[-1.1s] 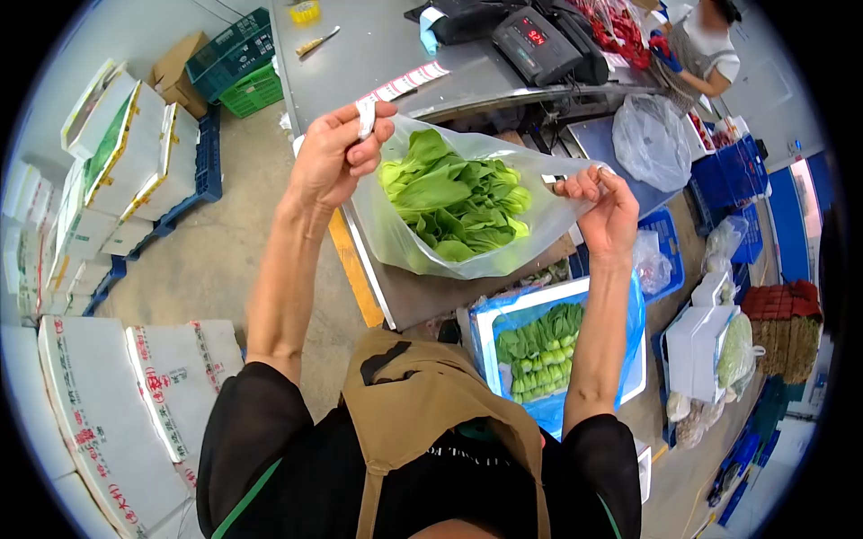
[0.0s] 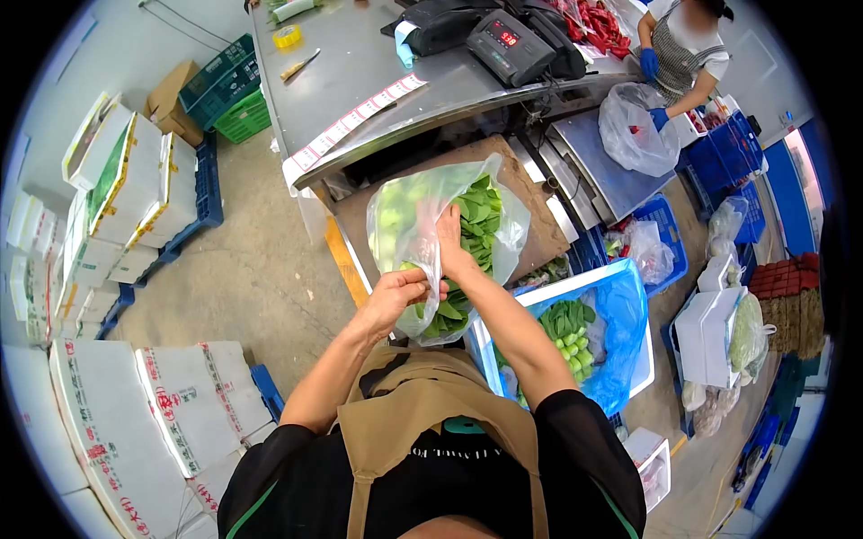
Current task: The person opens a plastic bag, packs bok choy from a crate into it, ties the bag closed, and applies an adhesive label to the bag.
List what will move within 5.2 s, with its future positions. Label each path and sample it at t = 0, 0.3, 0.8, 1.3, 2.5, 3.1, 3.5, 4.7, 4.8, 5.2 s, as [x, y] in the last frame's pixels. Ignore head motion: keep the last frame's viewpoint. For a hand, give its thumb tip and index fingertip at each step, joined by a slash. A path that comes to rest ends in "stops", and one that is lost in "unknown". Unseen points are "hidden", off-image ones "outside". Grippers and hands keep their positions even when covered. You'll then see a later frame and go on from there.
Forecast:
clear plastic bag of bok choy: [445, 243] [444, 242] [449, 244] [446, 235] [454, 231] [467, 223] [435, 225] [431, 228] [434, 233] [419, 234]
left hand: [426, 283]/[442, 279] [421, 288]/[436, 283] [401, 276]/[417, 270] [381, 265]/[399, 254] [388, 224]/[407, 213] [430, 202]/[443, 192] [471, 170]/[471, 166] [421, 162]/[416, 163] [417, 173]/[415, 173] [424, 192]/[441, 183]
right hand: [417, 232]/[416, 210] [435, 244]/[442, 230] [525, 322]/[539, 296] [426, 272]/[407, 259] [471, 256]/[467, 243] [534, 236]/[533, 237] [502, 151]/[473, 151] [480, 221]/[491, 241] [490, 244]/[498, 263] [478, 182]/[453, 176]

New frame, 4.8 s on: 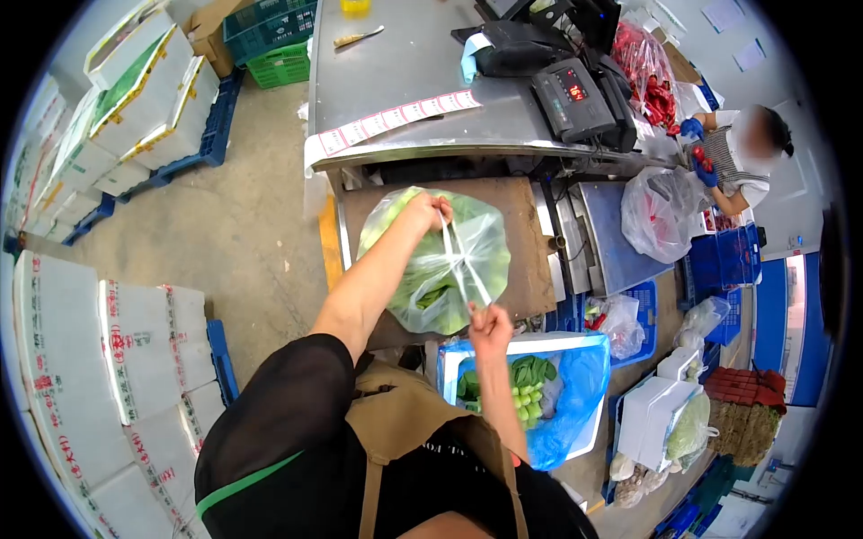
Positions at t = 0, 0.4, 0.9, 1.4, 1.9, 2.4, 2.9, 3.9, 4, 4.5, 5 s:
single adhesive label: hidden hidden hidden hidden hidden [352, 139] [354, 140] [369, 135] [375, 140] [546, 189] [500, 255]
left hand: [442, 198]/[440, 198] [452, 235]/[471, 230] [447, 216]/[449, 211] [393, 146]/[394, 141] [335, 145]/[332, 130] [330, 137]/[329, 142] [339, 149]/[345, 150] [350, 149]/[360, 146] [348, 149]/[358, 145] [320, 120]/[321, 111] [429, 297]/[457, 258]
right hand: [494, 300]/[495, 321] [514, 252]/[487, 231] [448, 301]/[454, 299] [494, 309]/[499, 297] [406, 256]/[405, 242] [370, 158]/[370, 148] [347, 148]/[350, 140] [373, 138]/[376, 140] [387, 136]/[389, 138] [545, 197]/[548, 197] [502, 265]/[518, 256]

